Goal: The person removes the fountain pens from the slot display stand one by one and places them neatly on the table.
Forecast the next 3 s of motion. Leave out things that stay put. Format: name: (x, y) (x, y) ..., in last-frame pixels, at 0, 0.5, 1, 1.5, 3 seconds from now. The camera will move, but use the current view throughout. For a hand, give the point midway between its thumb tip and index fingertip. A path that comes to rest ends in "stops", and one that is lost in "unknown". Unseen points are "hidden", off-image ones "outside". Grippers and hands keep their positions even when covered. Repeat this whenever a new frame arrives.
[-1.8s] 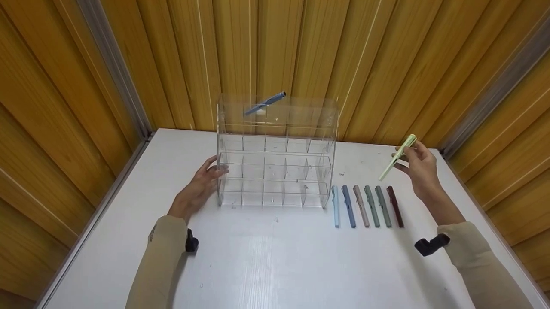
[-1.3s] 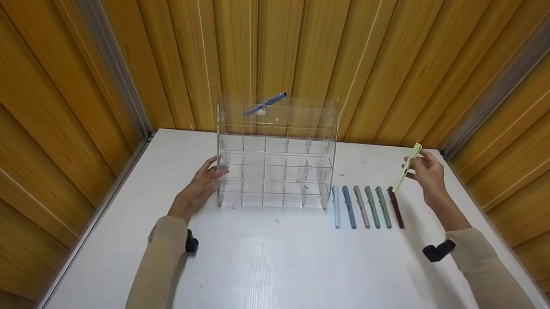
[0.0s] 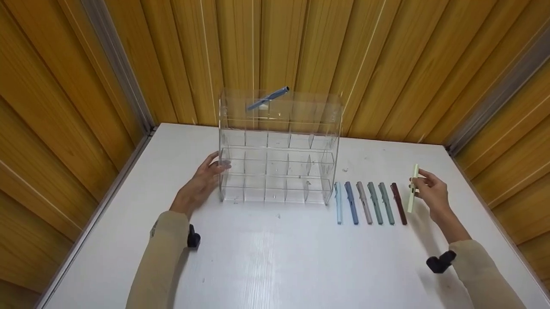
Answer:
light green fountain pen: (413, 188) (412, 196) (414, 203) (412, 207) (410, 207)
right hand: (422, 177) (417, 183) (415, 191) (412, 197) (388, 150)

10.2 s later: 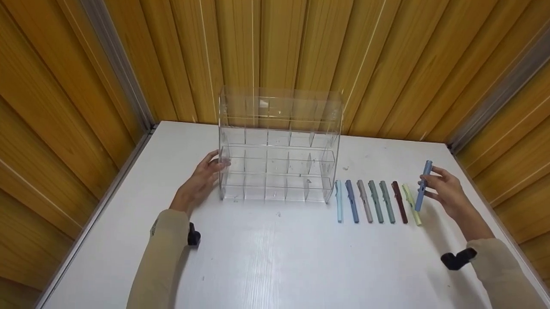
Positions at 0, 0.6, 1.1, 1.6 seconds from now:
blue fountain pen: (423, 185) (424, 193) (428, 198) (429, 204)
right hand: (430, 174) (432, 180) (435, 185) (432, 193)

